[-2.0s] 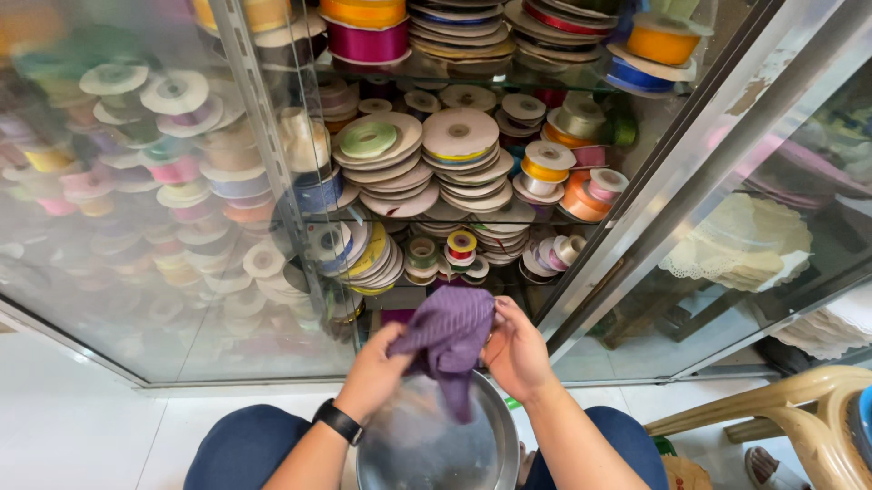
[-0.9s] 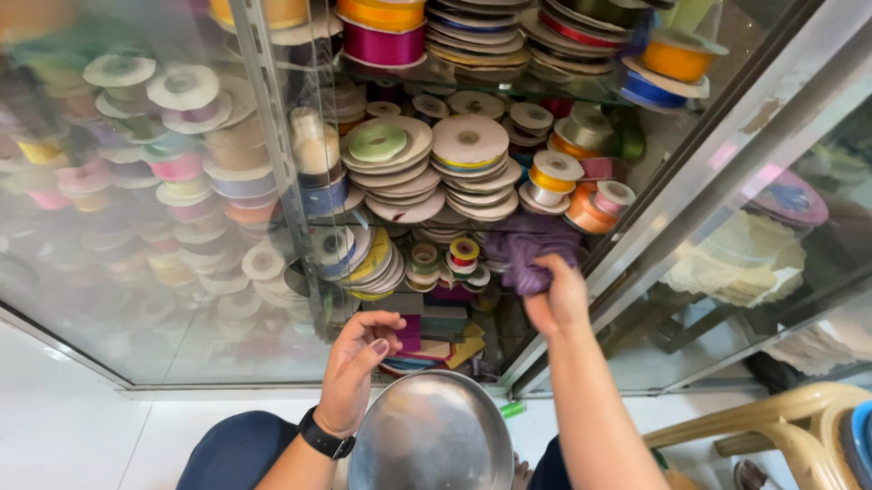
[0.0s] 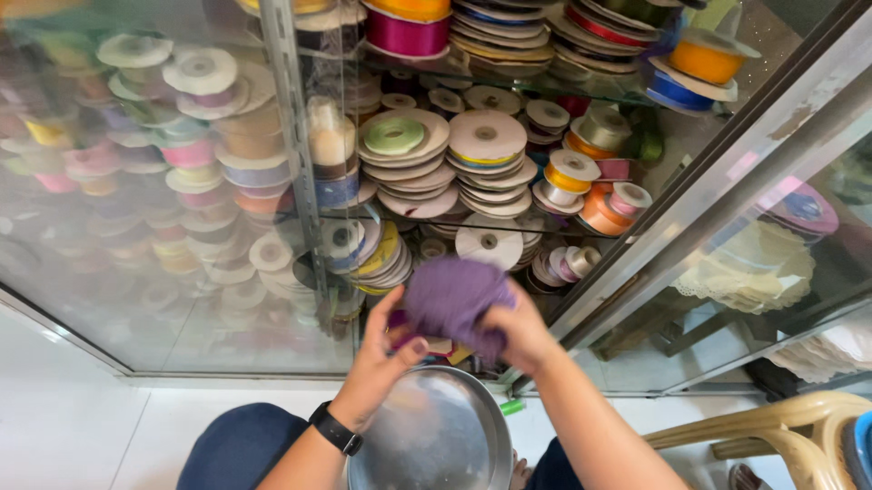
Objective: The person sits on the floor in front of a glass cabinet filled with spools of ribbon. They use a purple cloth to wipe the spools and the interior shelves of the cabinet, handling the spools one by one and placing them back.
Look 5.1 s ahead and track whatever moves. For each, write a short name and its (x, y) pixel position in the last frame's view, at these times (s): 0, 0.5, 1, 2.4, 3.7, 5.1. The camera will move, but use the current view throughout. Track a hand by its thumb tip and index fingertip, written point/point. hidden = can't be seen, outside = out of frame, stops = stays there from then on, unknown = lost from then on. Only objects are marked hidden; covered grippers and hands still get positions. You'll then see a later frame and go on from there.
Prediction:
purple striped cloth: (454, 305) (401, 329) (410, 336) (415, 347) (508, 254) (483, 258)
flat white spool of thin ribbon: (489, 241) (487, 238) (512, 221) (521, 216) stops
left hand: (425, 348)/(401, 296) (407, 332)/(396, 309) (417, 340)/(403, 317) (412, 339)/(389, 324) (446, 360)/(432, 309) (430, 348)/(408, 298)
right hand: (482, 332)/(468, 281) (494, 277)/(492, 280) (533, 236)/(532, 236) (413, 379)/(427, 323) (511, 261)/(511, 222) (481, 263)/(489, 216)

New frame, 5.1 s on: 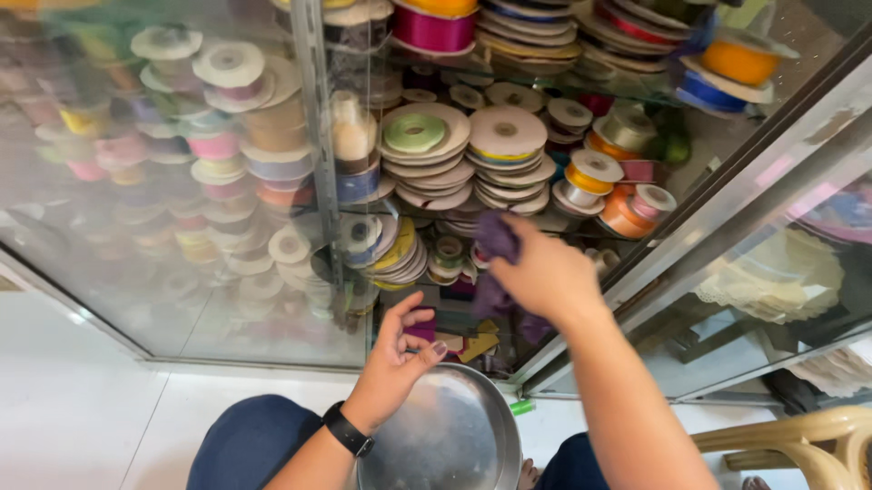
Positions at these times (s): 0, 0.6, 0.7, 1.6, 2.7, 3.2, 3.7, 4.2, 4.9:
purple striped cloth: (499, 265) (527, 269) (481, 258) (434, 355) (505, 303) (494, 252) (563, 253) (534, 265) (463, 322)
left hand: (442, 353)/(422, 302) (444, 356)/(423, 304) (443, 354)/(420, 303) (447, 359)/(428, 305) (426, 339)/(440, 319) (429, 346)/(446, 327) (457, 353)/(460, 319) (459, 345)/(482, 318) (447, 386)/(448, 375)
right hand: (496, 270)/(506, 223) (526, 277)/(538, 233) (481, 277)/(490, 229) (455, 348)/(430, 327) (541, 305)/(521, 305) (522, 268)/(499, 245) (585, 279)/(582, 246) (556, 288)/(537, 259) (501, 336)/(483, 323)

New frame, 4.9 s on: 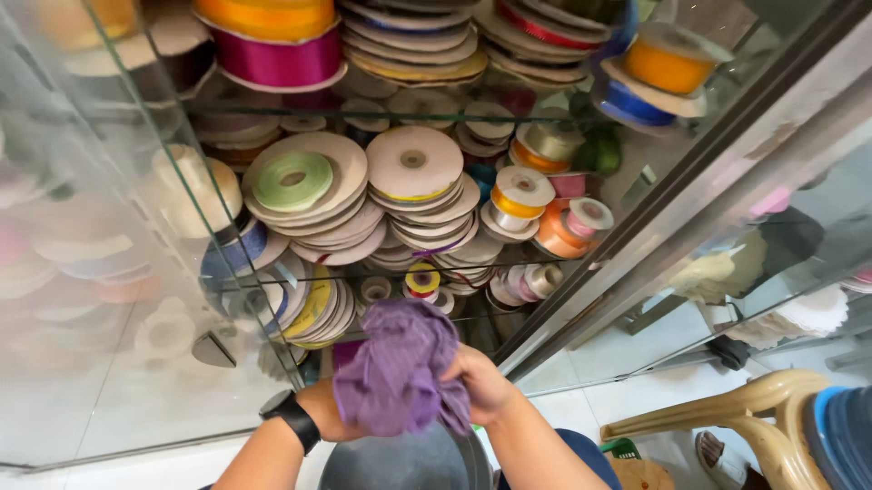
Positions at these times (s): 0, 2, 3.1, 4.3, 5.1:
purple striped cloth: (401, 370) (506, 103) (438, 125) (468, 114) (536, 116)
left hand: (395, 439)/(396, 423) (389, 442)/(394, 403) (387, 433)/(390, 397) (386, 426)/(385, 387) (373, 426)/(374, 390)
right hand: (446, 378)/(424, 366) (553, 94)/(528, 42) (408, 138)/(443, 87) (509, 110)/(489, 57) (579, 133)/(560, 71)

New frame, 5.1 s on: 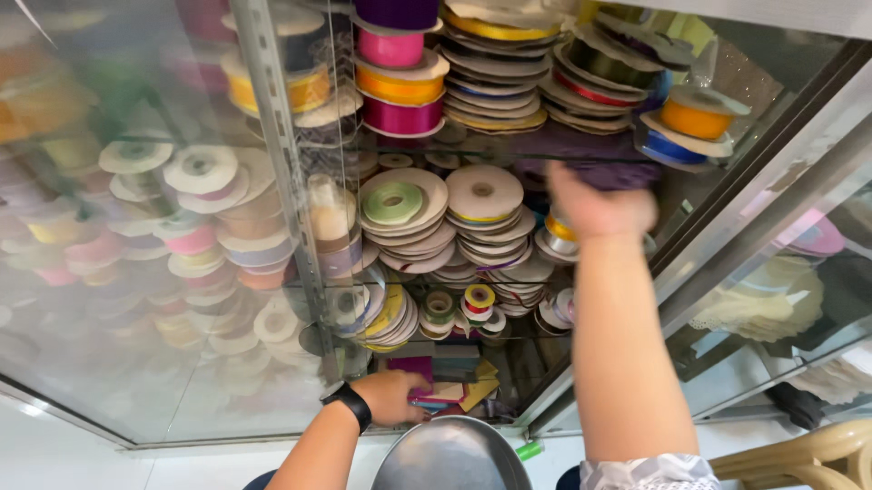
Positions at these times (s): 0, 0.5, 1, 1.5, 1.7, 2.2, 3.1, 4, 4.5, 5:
purple striped cloth: (589, 158) (457, 181) (548, 320) (532, 324) (563, 303) (498, 304) (500, 346) (551, 307) (476, 348) (445, 369)
left hand: (432, 427)/(431, 398) (433, 422)/(429, 395) (446, 398)/(449, 380) (434, 351)/(470, 350) (437, 354)/(475, 355) (420, 349)/(459, 380) (412, 347)/(431, 405) (404, 344)/(435, 392) (403, 347)/(443, 362) (444, 376)/(446, 360)
right hand: (627, 172)/(610, 123) (509, 163)/(466, 139) (580, 318)/(547, 297) (568, 325)/(536, 304) (601, 310)/(574, 283) (535, 294)/(509, 277) (515, 329)/(481, 327) (593, 311)/(565, 289) (507, 346)/(498, 341) (468, 374)/(450, 350)

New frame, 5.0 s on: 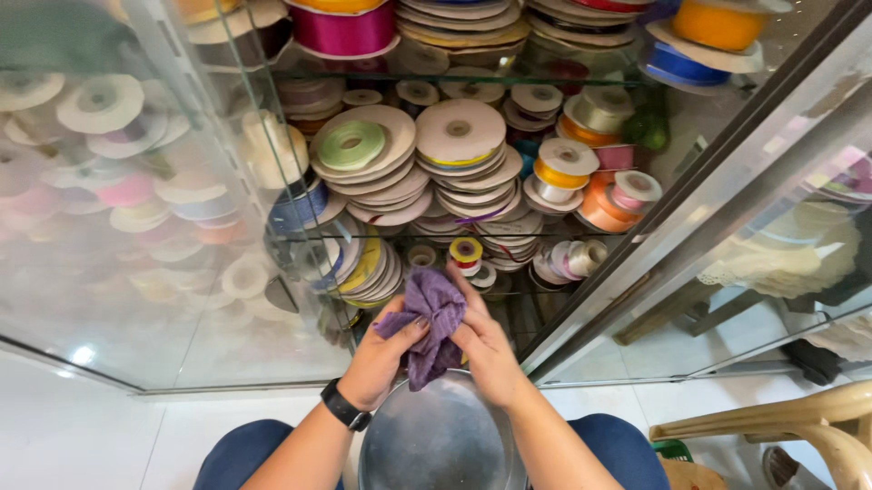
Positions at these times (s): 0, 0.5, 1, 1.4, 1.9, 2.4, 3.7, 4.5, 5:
purple striped cloth: (426, 323) (417, 322) (417, 334) (395, 321) (393, 324) (404, 328) (410, 327) stops
flat white spool of yellow ribbon: (459, 132) (459, 132) (459, 132) (459, 132) (459, 132) (459, 132) (524, 135) outside outside
left hand: (426, 329)/(429, 313) (415, 324)/(420, 308) (409, 332)/(412, 322) (390, 316)/(396, 305) (388, 317)/(396, 304) (401, 322)/(414, 311) (405, 323)/(417, 315) stops
right hand: (448, 328)/(431, 304) (451, 328)/(459, 281) (458, 305)/(470, 262) (457, 341)/(459, 326) (619, 96)/(636, 55) (615, 33)/outside (574, 172)/(566, 168) outside (522, 121)/(504, 108)

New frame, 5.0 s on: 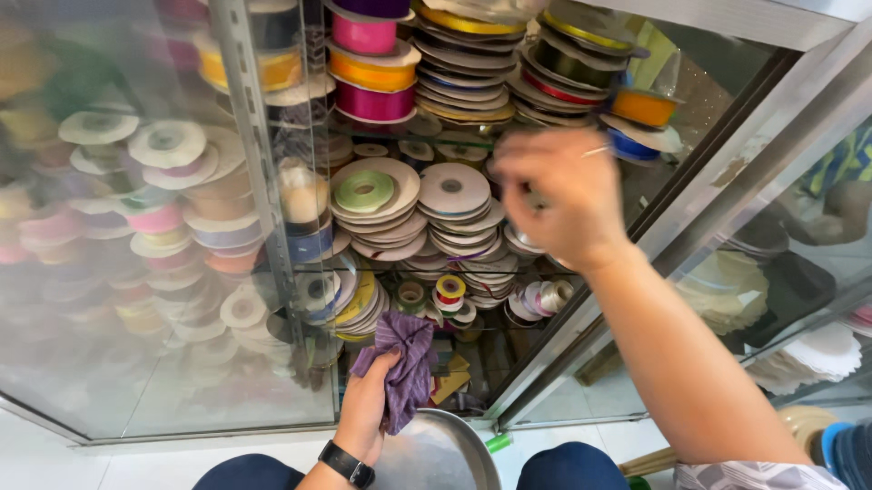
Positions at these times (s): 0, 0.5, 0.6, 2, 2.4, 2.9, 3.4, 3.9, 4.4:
flat white spool of blue ribbon: (452, 189) (453, 191) (458, 191) (599, 17) (626, 16) stops
flat white spool of black ribbon: hidden hidden hidden (452, 192) (452, 192) (454, 199) (476, 192) (536, 21) outside
right hand: (510, 182)/(497, 172) (473, 228)/(466, 214) (481, 227)/(476, 217) (607, 52)/(614, 23) (464, 237)/(456, 217) (475, 237)/(460, 224) (508, 232)/(500, 217) (561, 67)/(570, 38) (516, 37)/(502, 4)

